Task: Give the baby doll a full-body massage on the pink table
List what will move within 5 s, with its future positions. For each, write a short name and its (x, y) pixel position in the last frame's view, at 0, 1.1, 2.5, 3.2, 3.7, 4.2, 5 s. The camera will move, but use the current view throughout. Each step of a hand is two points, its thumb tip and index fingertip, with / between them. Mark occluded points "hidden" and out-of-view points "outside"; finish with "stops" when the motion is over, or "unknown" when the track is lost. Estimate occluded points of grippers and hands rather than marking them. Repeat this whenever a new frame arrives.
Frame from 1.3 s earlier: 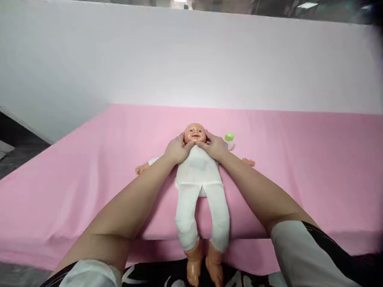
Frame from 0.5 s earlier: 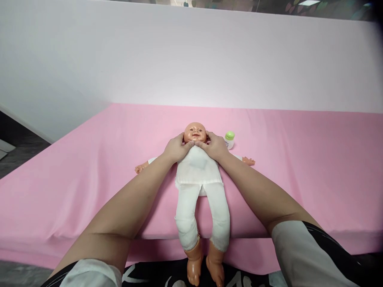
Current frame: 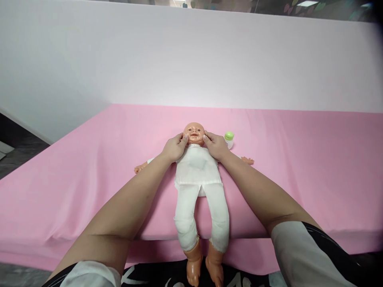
left hand: (189, 135)/(190, 137) (191, 137)/(189, 138) (193, 142)/(188, 137) (194, 141)/(188, 137) (190, 135)/(189, 136) unknown

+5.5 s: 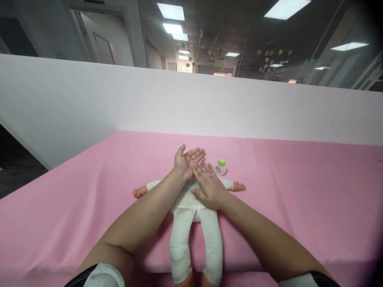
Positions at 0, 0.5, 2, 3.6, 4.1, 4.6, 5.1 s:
right hand: (189, 191)/(191, 165) (194, 190)/(199, 161) (187, 206)/(188, 172) (186, 213)/(189, 170) (189, 198)/(194, 162) (187, 205)/(194, 165) (199, 213)/(189, 191)

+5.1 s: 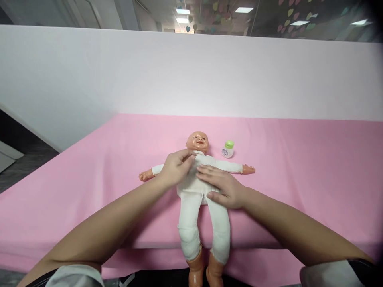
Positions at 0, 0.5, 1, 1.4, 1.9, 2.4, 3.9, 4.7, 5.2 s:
left hand: (196, 155)/(198, 156) (193, 171)/(194, 161) (204, 202)/(215, 183) (200, 179)/(199, 159) (194, 172)/(191, 158) (195, 172)/(191, 157) (197, 169)/(195, 156) (206, 195)/(213, 173) (196, 168)/(193, 155)
right hand: (205, 198)/(194, 175) (203, 202)/(195, 171) (213, 165)/(209, 156) (211, 170)/(207, 158) (205, 225)/(188, 201) (208, 177)/(209, 156) (205, 193)/(196, 169) (213, 166)/(207, 157) (209, 192)/(199, 171)

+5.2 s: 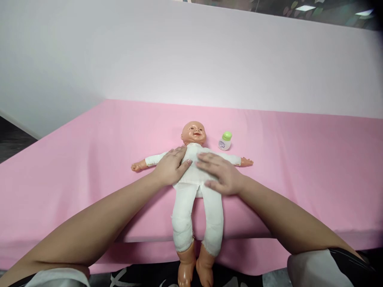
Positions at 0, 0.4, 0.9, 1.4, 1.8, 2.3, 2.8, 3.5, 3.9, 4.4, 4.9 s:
left hand: (191, 160)/(188, 147) (192, 162)/(189, 149) (173, 161)/(169, 150) (152, 160)/(143, 155) (151, 147)/(146, 143) (152, 147)/(149, 147) (146, 145)/(149, 146) (152, 146)/(149, 146) stops
right hand: (204, 185)/(194, 164) (199, 182)/(192, 158) (222, 164)/(221, 153) (242, 165)/(242, 159) (243, 151)/(242, 146) (242, 154)/(241, 149) (241, 145)/(242, 150) (240, 153)/(243, 153) (239, 149)/(239, 150) (238, 153)/(241, 153) (240, 153)/(238, 150)

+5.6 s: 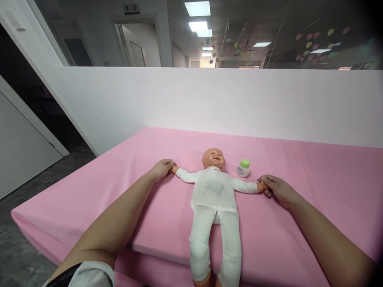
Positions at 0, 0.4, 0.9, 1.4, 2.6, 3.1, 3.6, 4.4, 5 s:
right hand: (260, 177)/(258, 182) (260, 183)/(257, 180) (260, 176)/(260, 181) (259, 177)/(257, 181) (260, 182)/(262, 182) (262, 182)/(261, 178) (260, 178)/(263, 184) (259, 183)/(266, 186) (264, 174)/(261, 174)

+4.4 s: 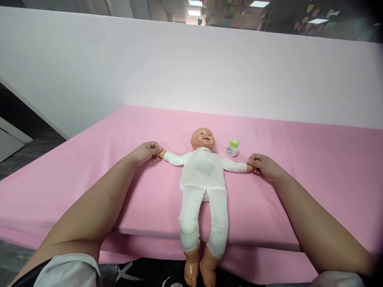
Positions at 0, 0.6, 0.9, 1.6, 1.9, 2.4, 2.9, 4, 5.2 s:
left hand: (166, 149)/(160, 151) (161, 142)/(161, 142) (172, 156)/(171, 156) (193, 174)/(200, 165) (183, 155)/(181, 150) (178, 149)/(174, 143) (191, 166)/(195, 157) stops
right hand: (246, 162)/(251, 164) (251, 153)/(248, 153) (239, 160)/(239, 161) (220, 180)/(213, 174) (236, 160)/(240, 148) (243, 155)/(250, 149) (224, 170)/(221, 164) stops

